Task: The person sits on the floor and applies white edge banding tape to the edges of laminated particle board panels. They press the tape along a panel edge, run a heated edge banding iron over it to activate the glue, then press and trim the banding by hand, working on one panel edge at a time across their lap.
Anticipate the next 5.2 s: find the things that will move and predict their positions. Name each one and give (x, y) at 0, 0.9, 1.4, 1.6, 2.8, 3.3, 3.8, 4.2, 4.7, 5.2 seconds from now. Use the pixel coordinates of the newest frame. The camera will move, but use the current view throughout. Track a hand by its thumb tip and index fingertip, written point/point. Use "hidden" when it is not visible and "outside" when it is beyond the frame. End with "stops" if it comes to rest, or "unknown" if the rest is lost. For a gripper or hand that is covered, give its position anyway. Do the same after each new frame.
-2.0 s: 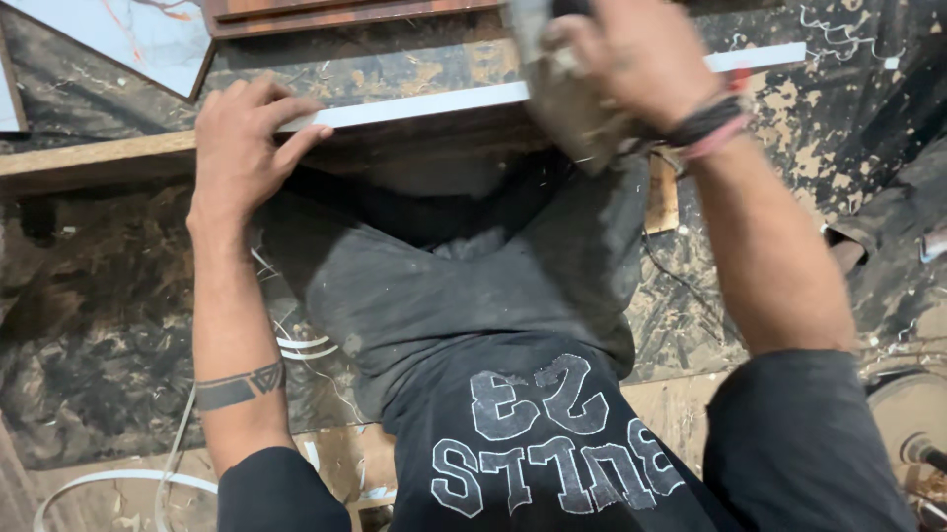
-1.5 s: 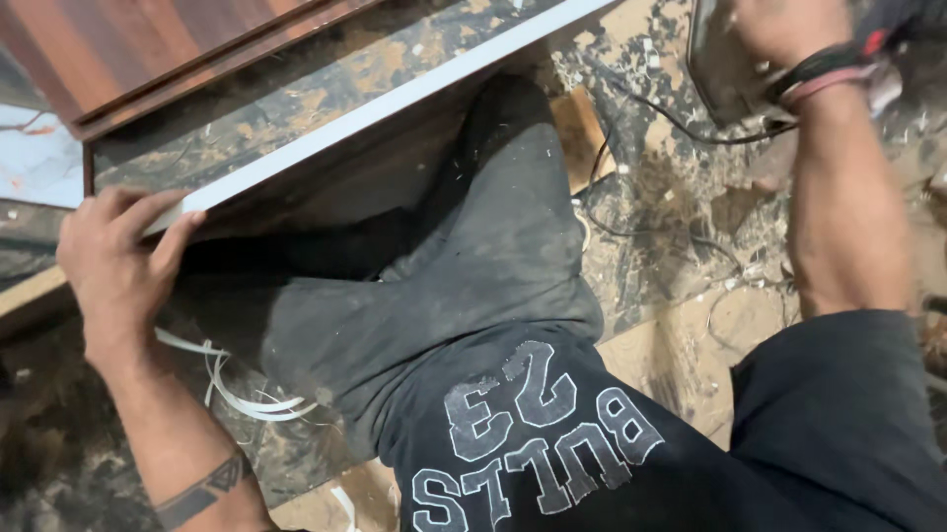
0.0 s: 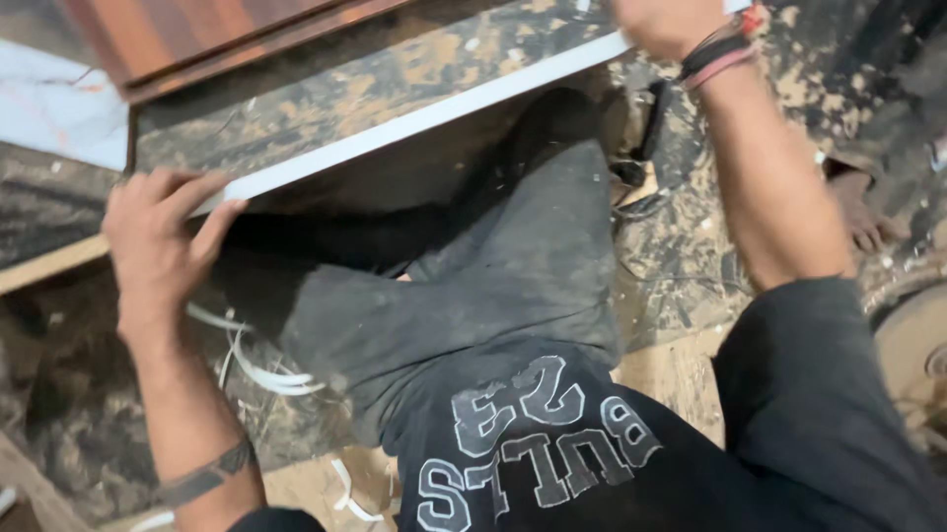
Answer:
long laminated particle board panel: (400, 148) (328, 173) (328, 171) (326, 172) (356, 159) (389, 152) (328, 170) (339, 172) (331, 169) (365, 157)
white edge banding tape: (281, 174) (285, 172) (265, 180) (268, 182) (268, 178) (278, 182) (265, 182) (289, 173) (253, 184) (270, 178)
left hand: (236, 206)/(222, 187) (252, 200)/(234, 183) (254, 202)/(238, 183) (255, 201)/(235, 185) (235, 207)/(219, 189) (238, 214)/(222, 195) (254, 202)/(231, 188) (256, 205)/(237, 187) (247, 202)/(229, 186) (239, 206)/(218, 193)
right hand: (610, 24)/(600, 16) (604, 76)/outside (264, 184)/(262, 152) (206, 142)/(254, 133) (376, 168)/(344, 98) outside (234, 158)/(254, 124) outside (276, 228)/(218, 155) outside

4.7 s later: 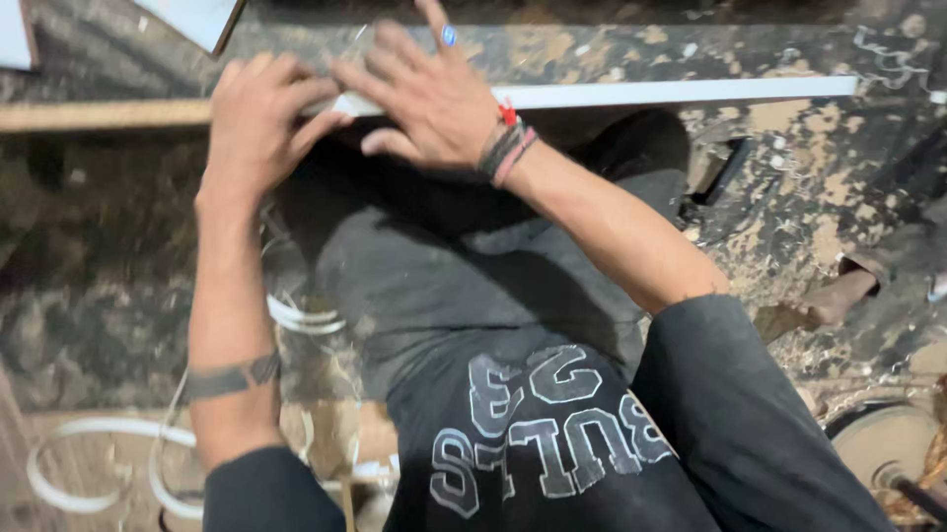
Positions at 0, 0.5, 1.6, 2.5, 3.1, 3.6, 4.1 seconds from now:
metal iron with black handle: (719, 174) (719, 174) (719, 174) (719, 174) (719, 174) (719, 174) (716, 200)
long laminated particle board panel: (432, 115) (470, 113) (451, 111) (717, 104) (734, 105) (771, 103) (735, 105)
white edge banding tape: (355, 103) (377, 101) (386, 99) (513, 83) (478, 81) (530, 96) (515, 95)
left hand: (343, 118)/(332, 97) (331, 120)/(315, 100) (364, 120)/(347, 93) (333, 95)/(326, 70) (599, 115)/(605, 77) (672, 101)/(674, 92) (646, 100)/(653, 83)
right hand: (365, 152)/(343, 60) (782, 53)/(768, 35) (447, 91)/(440, 73) (660, 96)/(676, 77) (651, 95)/(667, 73) (740, 160)/(771, 148) (705, 155)/(716, 170)

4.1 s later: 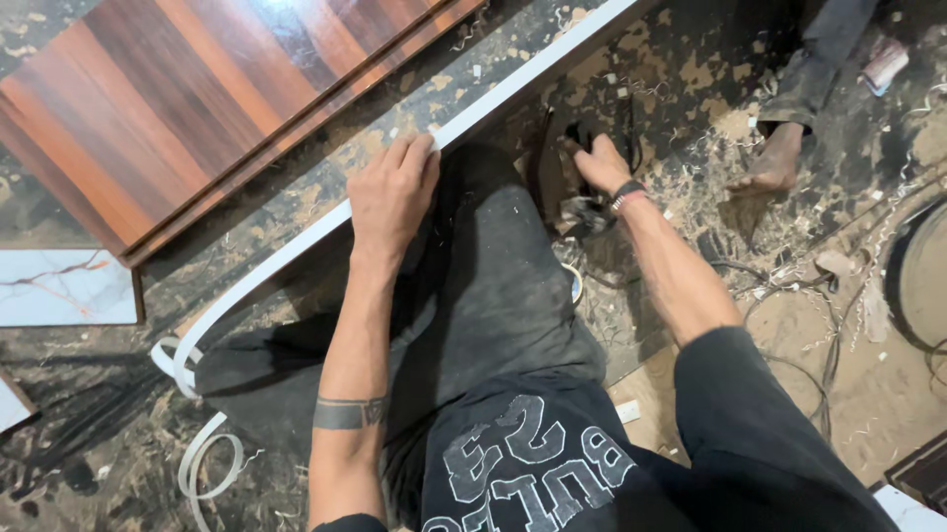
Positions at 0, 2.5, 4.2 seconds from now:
metal iron with black handle: (580, 167) (569, 71) hidden
long laminated particle board panel: (503, 109) (492, 127) (456, 145)
white edge banding tape: (329, 225) (316, 244) (325, 232)
left hand: (435, 153)/(427, 140) (440, 167)/(425, 148) (340, 236)/(322, 227)
right hand: (556, 132)/(581, 132) (580, 8)/(586, 8) unknown

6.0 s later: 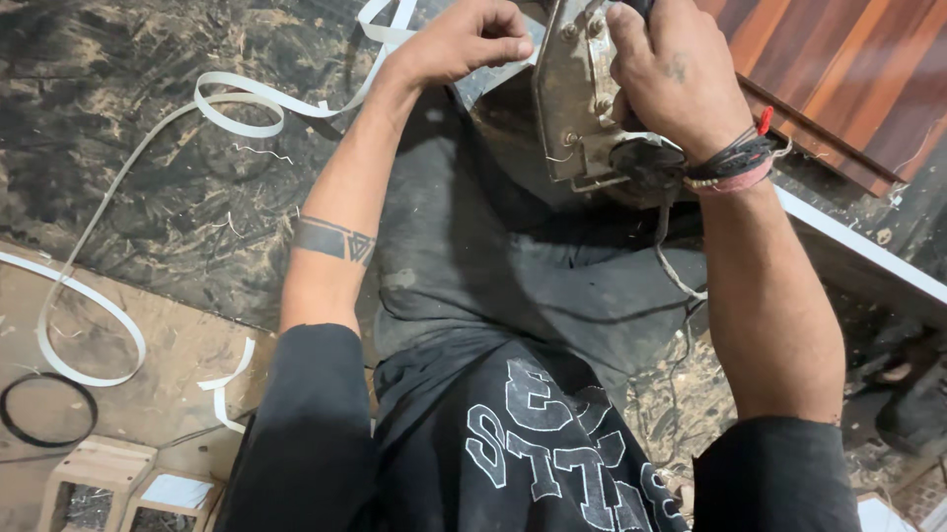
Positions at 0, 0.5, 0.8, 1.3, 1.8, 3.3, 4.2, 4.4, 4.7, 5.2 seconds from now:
metal iron with black handle: (592, 96) (589, 97) (591, 97) (588, 96) (589, 97) (589, 99) (689, 130) (747, 167) (825, 228) (735, 405)
long laminated particle board panel: (836, 254) (849, 275) (849, 275) (849, 275) (859, 281) (852, 280) (887, 283) (929, 293) (942, 273) (945, 263)
white edge banding tape: (530, 53) (530, 49) (664, 139) (664, 142) (670, 143) (670, 143) (606, 92) (652, 121) (676, 137) (670, 144)
left hand: (539, 48)/(526, 50) (532, 34)/(522, 27) (552, 36)/(553, 15) (463, 58)/(471, 34) (523, 99)/(536, 63) (510, 97)/(530, 65) (533, 63)/(540, 32) (527, 63)/(531, 36) (508, 62)/(514, 36) (465, 58)/(471, 28)
right hand: (613, 7)/(631, 29) (616, 6)/(635, 34) (622, 6)/(637, 19) (628, 11)/(642, 15) (628, 10)/(642, 6) (624, 13)/(645, 17) (726, 82)/(755, 92) (796, 135)/(808, 150) (879, 213)/(897, 217) (749, 372)/(763, 377)

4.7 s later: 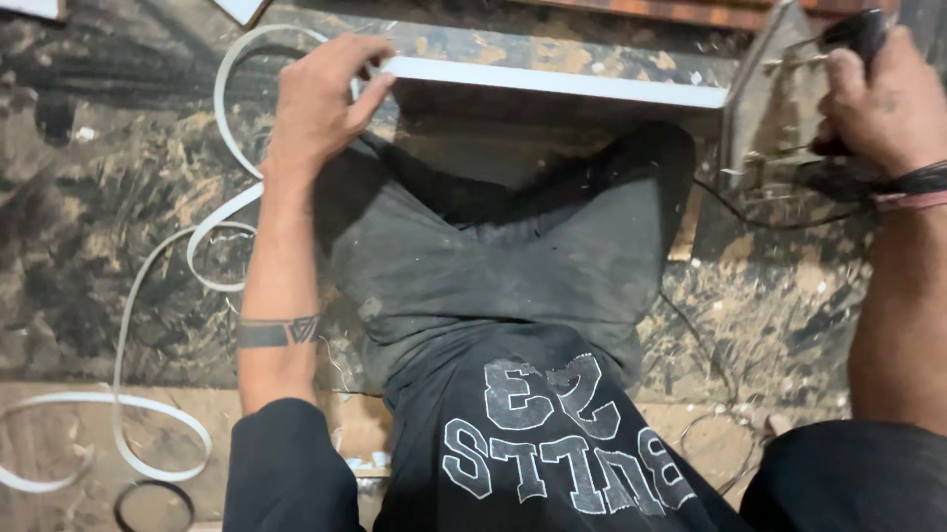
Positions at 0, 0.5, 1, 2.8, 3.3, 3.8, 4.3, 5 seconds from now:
metal iron with black handle: (787, 103) (781, 317) (681, 207) (704, 212) stops
long laminated particle board panel: (799, 121) (824, 105) (795, 105) (758, 127) (758, 129) (768, 131) (870, 97) (862, 125)
left hand: (389, 77)/(382, 53) (355, 89)/(346, 61) (349, 84)/(343, 68) outside (594, 54)/outside (460, 116)/(469, 43) (459, 98)/(441, 23) (552, 74)/(545, 16)
right hand: (840, 64)/(865, 60) (782, 278)/(803, 277) (692, 182)/(698, 190) (721, 34)/(697, 74) (716, 38)/(689, 74) (693, 44)/(695, 69) (549, 113)/(565, 36) (657, 130)/(690, 67)

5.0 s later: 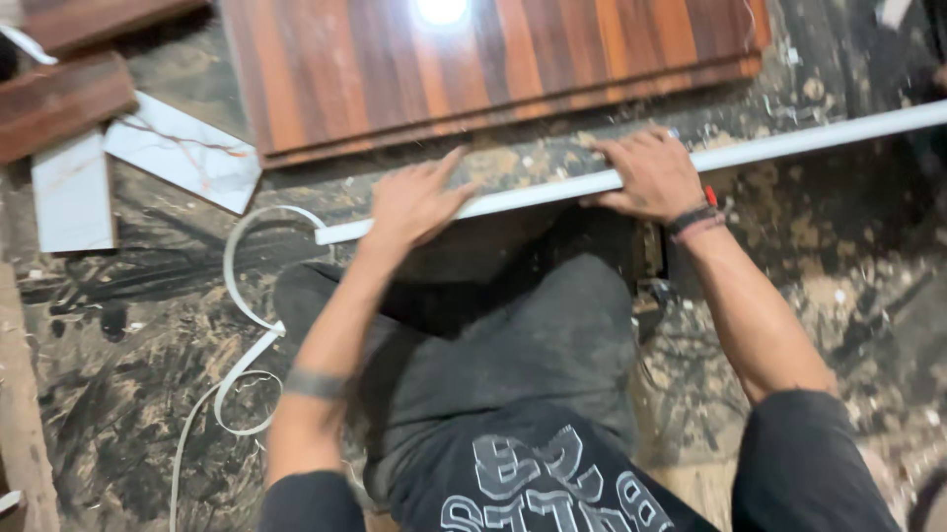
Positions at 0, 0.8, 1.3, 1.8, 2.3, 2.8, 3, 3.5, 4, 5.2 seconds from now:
long laminated particle board panel: (725, 168) (734, 171) (764, 162) (738, 170) (761, 166) (761, 165) (745, 168) (730, 169) (750, 165) (734, 168)
left hand: (473, 188)/(457, 146) (413, 182)/(395, 157) (519, 173)/(500, 140) (386, 182)/(378, 177) (407, 179)/(390, 165) (488, 196)/(479, 151) (396, 198)/(379, 169) (386, 193)/(376, 181) (545, 167)/(530, 140) (466, 177)/(438, 136)
right hand: (585, 203)/(594, 146) (569, 205)/(571, 145) (571, 196)/(584, 146) (413, 245)/(405, 162) (597, 156)/(600, 139) (596, 154)/(606, 161) (587, 161)/(585, 156) (426, 185)/(450, 184) (630, 120)/(636, 143) (637, 115)/(650, 134)

